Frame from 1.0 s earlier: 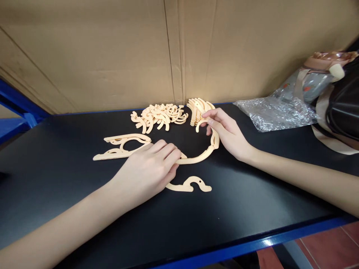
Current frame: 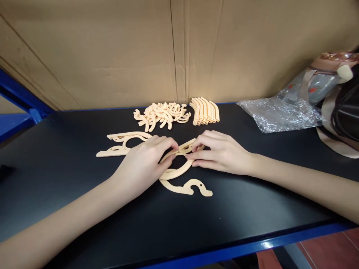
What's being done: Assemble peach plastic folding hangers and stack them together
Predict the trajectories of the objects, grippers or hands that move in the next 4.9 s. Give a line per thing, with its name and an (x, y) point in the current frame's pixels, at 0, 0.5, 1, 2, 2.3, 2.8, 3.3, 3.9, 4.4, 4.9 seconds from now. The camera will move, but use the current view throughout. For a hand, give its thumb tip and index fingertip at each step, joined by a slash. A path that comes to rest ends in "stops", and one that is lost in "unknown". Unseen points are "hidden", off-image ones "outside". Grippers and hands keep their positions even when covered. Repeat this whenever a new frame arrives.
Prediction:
flat notched hanger end piece: (187, 188) (187, 188) (187, 188) (220, 193) (215, 191) (224, 165) (215, 156) (222, 156) (220, 154) (218, 156)
left hand: (174, 154)/(175, 153) (161, 149)/(172, 154) (176, 154)/(175, 148) (174, 160)/(175, 150) (172, 163)/(177, 152) (168, 164)/(179, 156) (194, 183)/(195, 164) (191, 170)/(188, 165) (192, 170)/(196, 166) (194, 172)/(199, 162)
right hand: (195, 164)/(187, 157) (193, 186)/(191, 171) (191, 179)/(190, 177) (197, 171)/(191, 176) (198, 211)/(212, 184) (232, 162)/(227, 170) (218, 162)/(217, 161) (220, 162)/(225, 163) (217, 159)/(216, 163) (218, 161)/(218, 168)

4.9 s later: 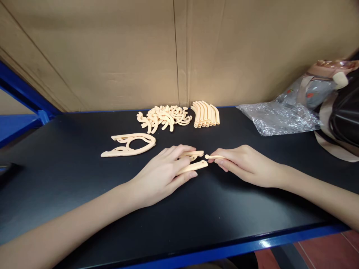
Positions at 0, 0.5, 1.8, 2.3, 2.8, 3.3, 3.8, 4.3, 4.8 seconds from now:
peach folding hanger: (185, 164) (185, 163) (188, 165) (184, 166) (177, 186) (181, 182) (187, 177) (196, 167) (208, 171)
flat notched hanger end piece: (218, 157) (217, 160) (216, 168) (217, 180) (201, 193) (217, 193) (213, 175) (210, 161) hidden
left hand: (195, 172)/(200, 163) (195, 172)/(201, 164) (195, 172)/(199, 168) (198, 175)/(189, 169) (191, 164)/(193, 156) (181, 153)/(189, 156) (180, 155)/(191, 149) (177, 157)/(193, 151) (195, 179)/(198, 152)
right hand: (217, 162)/(217, 169) (216, 165)/(217, 173) (215, 174)/(215, 168) (217, 185)/(217, 180) (220, 198)/(203, 209) (219, 228)/(220, 201) (223, 196)/(212, 200) (221, 162)/(209, 160) (216, 165)/(208, 157)

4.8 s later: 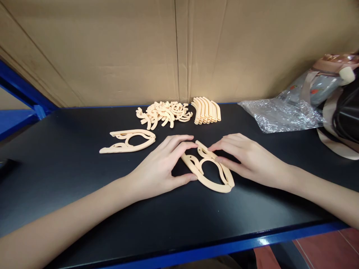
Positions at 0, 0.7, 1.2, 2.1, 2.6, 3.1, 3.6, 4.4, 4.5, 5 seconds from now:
peach folding hanger: (209, 168) (200, 169) (176, 157) (131, 139) stops
left hand: (196, 176)/(199, 148) (195, 188)/(202, 145) (167, 168)/(183, 134) (126, 141)/(133, 123) (123, 149)/(134, 125) (123, 148)/(135, 128) (124, 148)/(134, 128) (124, 148)/(134, 127) (122, 149)/(131, 125) (107, 149)/(124, 122)
right hand: (217, 162)/(208, 154) (217, 185)/(203, 142) (218, 162)/(210, 134) (216, 161)/(207, 139) (217, 162)/(207, 140) stops

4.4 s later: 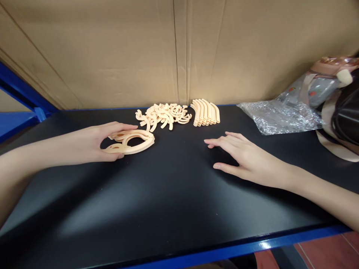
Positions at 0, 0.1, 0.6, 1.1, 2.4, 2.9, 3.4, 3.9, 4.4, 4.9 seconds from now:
flat notched hanger end piece: hidden hidden hidden hidden (141, 118) (137, 119) (146, 104) (214, 169) (206, 169) (206, 169)
left hand: (123, 151)/(133, 129) (121, 151)/(131, 127) (106, 151)/(124, 125) (105, 150)/(124, 124) (135, 115)/(142, 115) (139, 114)/(139, 114) (134, 99)/(136, 105) (196, 168)/(203, 172) (173, 135)/(156, 139) (164, 134)/(159, 142)
right hand: (217, 165)/(205, 144) (216, 166)/(205, 144) (217, 167)/(205, 144) (217, 167)/(204, 145) (216, 166)/(204, 145) (216, 165)/(204, 146) (216, 165)/(204, 146) (215, 163)/(205, 137) (190, 134)/(191, 134) (179, 129)/(180, 131)

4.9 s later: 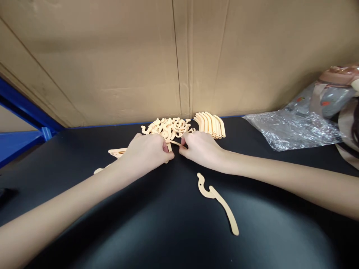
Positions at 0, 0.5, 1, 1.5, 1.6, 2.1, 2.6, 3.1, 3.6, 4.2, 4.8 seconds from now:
flat notched hanger end piece: (174, 142) (191, 152) (230, 176) (221, 189) (220, 190) (224, 195) (222, 194) stops
peach plastic hanger hook: hidden hidden hidden hidden hidden hidden hidden hidden hidden (182, 165) (182, 174)
left hand: (168, 154)/(163, 163) (168, 149)/(160, 161) (165, 141)/(158, 147) (165, 130)/(159, 132) (171, 133)/(164, 131) (174, 134)/(170, 133) (179, 136)/(180, 129) (180, 126)/(178, 128) (178, 121)/(176, 125) (170, 169)/(176, 171) (164, 182)/(180, 181)
right hand: (184, 147)/(184, 148) (209, 154)/(207, 154) (254, 197)/(245, 198) (253, 228)/(233, 213) (257, 238)/(234, 218) (266, 253)/(232, 232) (246, 214)/(225, 204) (244, 194)/(222, 186) (237, 136)/(231, 134) (231, 131)/(221, 129) (226, 125)/(217, 126)

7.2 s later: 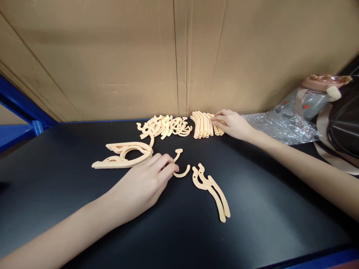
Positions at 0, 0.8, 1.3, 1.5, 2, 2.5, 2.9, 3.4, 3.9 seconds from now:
peach plastic hanger hook: (178, 166) (178, 166) (178, 166) (178, 167) (191, 194) (197, 209) (194, 208) (194, 209) (205, 239)
pair of curved hanger arms: (217, 125) (221, 123) (226, 122) (225, 120) (231, 123) (202, 153) (198, 159) (197, 159) (199, 163)
left hand: (166, 173)/(175, 175) (165, 173)/(175, 174) (166, 173)/(174, 175) (171, 174)/(179, 168) (184, 201)/(195, 200) (189, 218)/(198, 217) (184, 201)/(195, 199) (175, 173)/(181, 165) (177, 175)/(171, 176)
right hand: (215, 121)/(211, 122) (220, 122)/(221, 117) (228, 123)/(225, 120) (228, 123)/(226, 122) (227, 122)/(236, 128) (209, 158)/(208, 154) (202, 162)/(202, 156) (210, 181)/(205, 178) (204, 220)/(195, 218)

